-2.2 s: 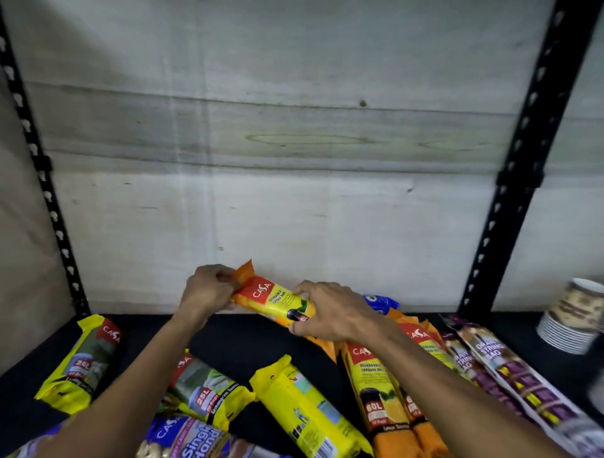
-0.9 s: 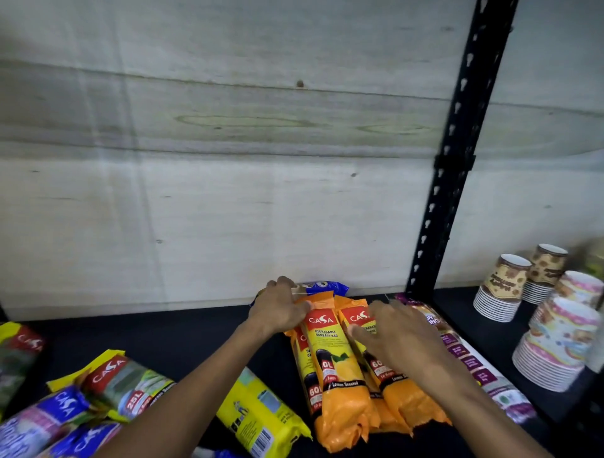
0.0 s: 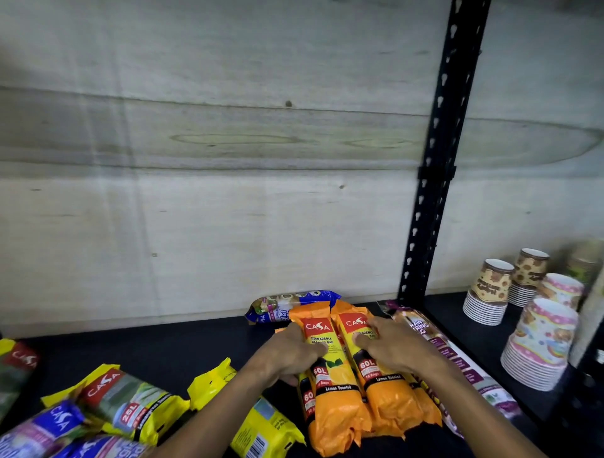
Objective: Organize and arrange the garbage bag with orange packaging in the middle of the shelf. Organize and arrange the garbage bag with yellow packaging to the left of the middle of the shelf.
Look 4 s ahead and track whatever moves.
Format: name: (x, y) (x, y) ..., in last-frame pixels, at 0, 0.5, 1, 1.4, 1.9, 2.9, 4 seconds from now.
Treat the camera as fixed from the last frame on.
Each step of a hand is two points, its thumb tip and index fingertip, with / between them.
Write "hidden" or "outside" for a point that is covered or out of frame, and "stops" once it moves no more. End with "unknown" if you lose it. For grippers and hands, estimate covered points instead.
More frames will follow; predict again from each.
yellow garbage bag pack: (250, 415) (250, 415) (250, 415) (250, 415) (250, 415) (250, 415) (263, 387)
blue garbage bag pack: (293, 305) (293, 305) (281, 302) (279, 298) (242, 306) (185, 320) (185, 320)
left hand: (328, 343)/(310, 331) (323, 343)/(308, 332) (249, 297)/(241, 306) (260, 295)/(261, 303) (221, 297)/(219, 306) (151, 341)/(127, 348) (175, 374)/(156, 367)
right hand: (352, 333)/(362, 321) (351, 336)/(365, 327) (328, 287)/(345, 290) (311, 291)/(326, 300) (269, 296)/(285, 301) (214, 337)/(243, 315) (228, 383)/(250, 367)

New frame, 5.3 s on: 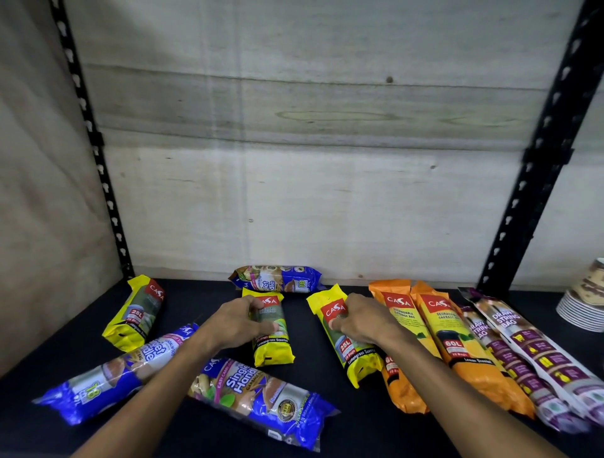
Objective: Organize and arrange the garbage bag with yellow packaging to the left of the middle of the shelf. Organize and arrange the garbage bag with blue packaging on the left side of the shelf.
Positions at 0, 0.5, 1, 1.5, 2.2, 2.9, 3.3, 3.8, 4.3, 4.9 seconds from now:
yellow garbage bag pack: (344, 335) (342, 336) (350, 344) (354, 349) (361, 351) stops
yellow garbage bag pack: (269, 327) (295, 333) (313, 341) stops
yellow garbage bag pack: (135, 313) (135, 313) (135, 313) (135, 313) (138, 310) (159, 292) (262, 304) (321, 311) (338, 331) (339, 335)
left hand: (277, 325)/(263, 305) (303, 337)/(292, 309) (322, 343)/(309, 314) (327, 345)/(313, 317) (171, 304)/(143, 294) (173, 292)/(153, 284) (269, 297)/(259, 290) (331, 305)/(324, 303) (339, 318)/(341, 326) (279, 311)/(270, 311)
right hand: (330, 320)/(347, 309) (331, 317)/(349, 309) (342, 326)/(355, 325) (347, 331)/(358, 322) (292, 316)/(310, 298) (295, 319)/(309, 303) (307, 303)/(310, 308) (331, 276)/(333, 302) (344, 294)/(357, 314) (324, 283)/(335, 276)

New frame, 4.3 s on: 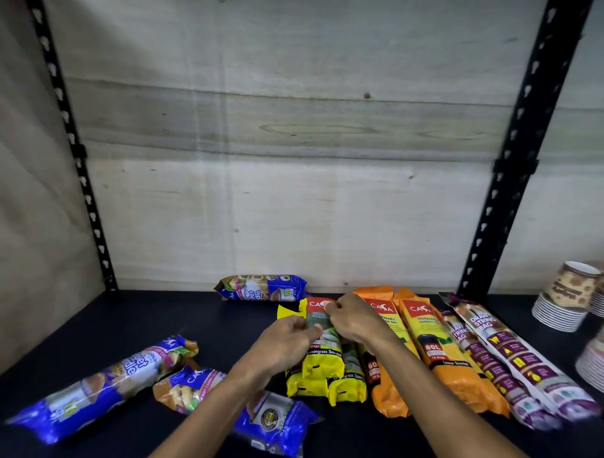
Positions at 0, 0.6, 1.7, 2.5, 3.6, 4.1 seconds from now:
blue garbage bag pack: (241, 406) (241, 406) (241, 411) (266, 354) (256, 362) (258, 365)
blue garbage bag pack: (106, 388) (106, 388) (112, 391) (182, 352) (211, 358) (208, 360)
left hand: (322, 325)/(324, 333) (263, 320)/(254, 320) (143, 386)/(145, 353) (213, 330)/(189, 319) (215, 342)/(211, 339) (216, 295)/(205, 293)
right hand: (328, 301)/(340, 320) (308, 291)/(319, 284) (198, 414)/(227, 375) (240, 325)/(262, 320) (237, 336)/(258, 326) (281, 281)/(293, 280)

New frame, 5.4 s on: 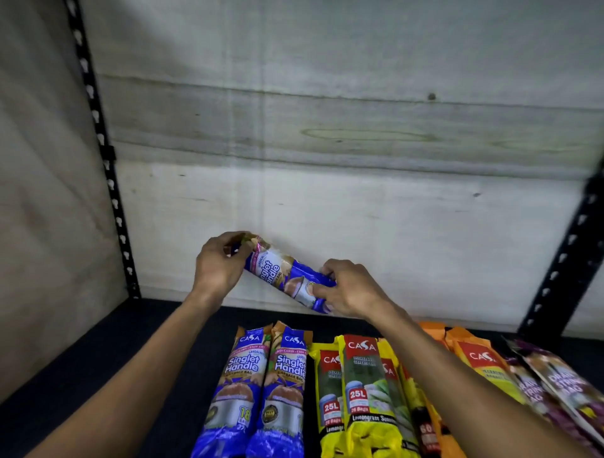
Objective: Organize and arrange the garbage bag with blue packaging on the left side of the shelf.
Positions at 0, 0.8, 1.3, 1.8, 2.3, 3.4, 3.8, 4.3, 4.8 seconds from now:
orange garbage bag pack: (437, 364) (437, 364) (437, 364) (437, 364) (437, 364) (437, 364) (437, 364) (437, 364) (447, 406)
bunch of orange garbage bag packs: (495, 382) (495, 382) (495, 382) (495, 382) (495, 382) (495, 382) (495, 382) (495, 382) (489, 405)
yellow garbage bag pack: (396, 399) (396, 399) (396, 399) (396, 399) (396, 399) (398, 426) (352, 399) (342, 385) (342, 385)
yellow garbage bag pack: (330, 401) (330, 401) (330, 401) (330, 401) (330, 401) (335, 413) (296, 393) (292, 380) (292, 380)
yellow garbage bag pack: (367, 394) (367, 394) (367, 394) (367, 394) (367, 394) (365, 394) (324, 373) (315, 371) (315, 371)
blue garbage bag pack: (284, 275) (267, 340) (260, 374) (258, 378) (221, 367) (209, 361) stops
blue garbage bag pack: (284, 397) (284, 397) (284, 397) (286, 403) (249, 393) (243, 382) stops
blue garbage bag pack: (236, 395) (236, 395) (236, 395) (220, 402) (184, 390) (172, 387) stops
left hand: (248, 240)/(246, 232) (266, 314)/(238, 291) (272, 332)/(257, 304) (258, 345)/(256, 338) (223, 337)/(223, 332) (351, 369)/(343, 360) (313, 348)/(306, 341) (370, 333)/(355, 309) (479, 403)/(427, 360)
right hand: (310, 286)/(319, 274) (291, 361)/(296, 367) (279, 406)/(287, 409) (268, 365)/(286, 375) (228, 352)/(241, 367) (366, 366)/(368, 364) (324, 349)/(330, 344) (404, 323)/(409, 335) (481, 385)/(490, 387)

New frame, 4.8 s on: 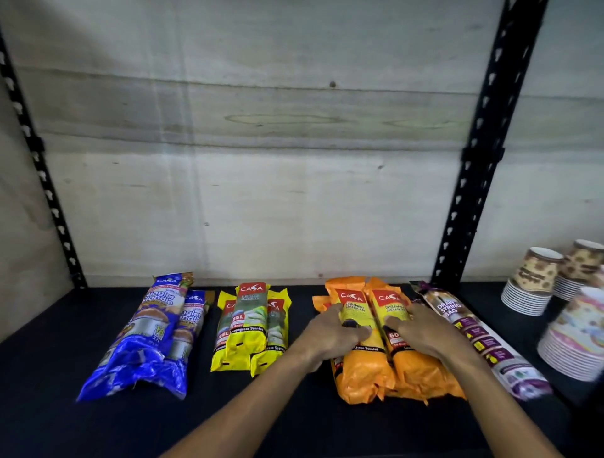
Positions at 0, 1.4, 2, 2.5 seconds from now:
orange garbage bag pack: (360, 338) (324, 323) stops
bunch of orange garbage bag packs: (401, 339) (364, 322) stops
purple drawstring bag packs: (485, 344) (476, 347) (454, 336) (440, 328)
left hand: (373, 326)/(344, 304) (465, 322)/(468, 328) (448, 322)/(443, 318) (437, 296)/(425, 297)
right hand: (382, 316)/(393, 320) (456, 311)/(468, 319) (433, 302)/(440, 300) (428, 293)/(433, 304)

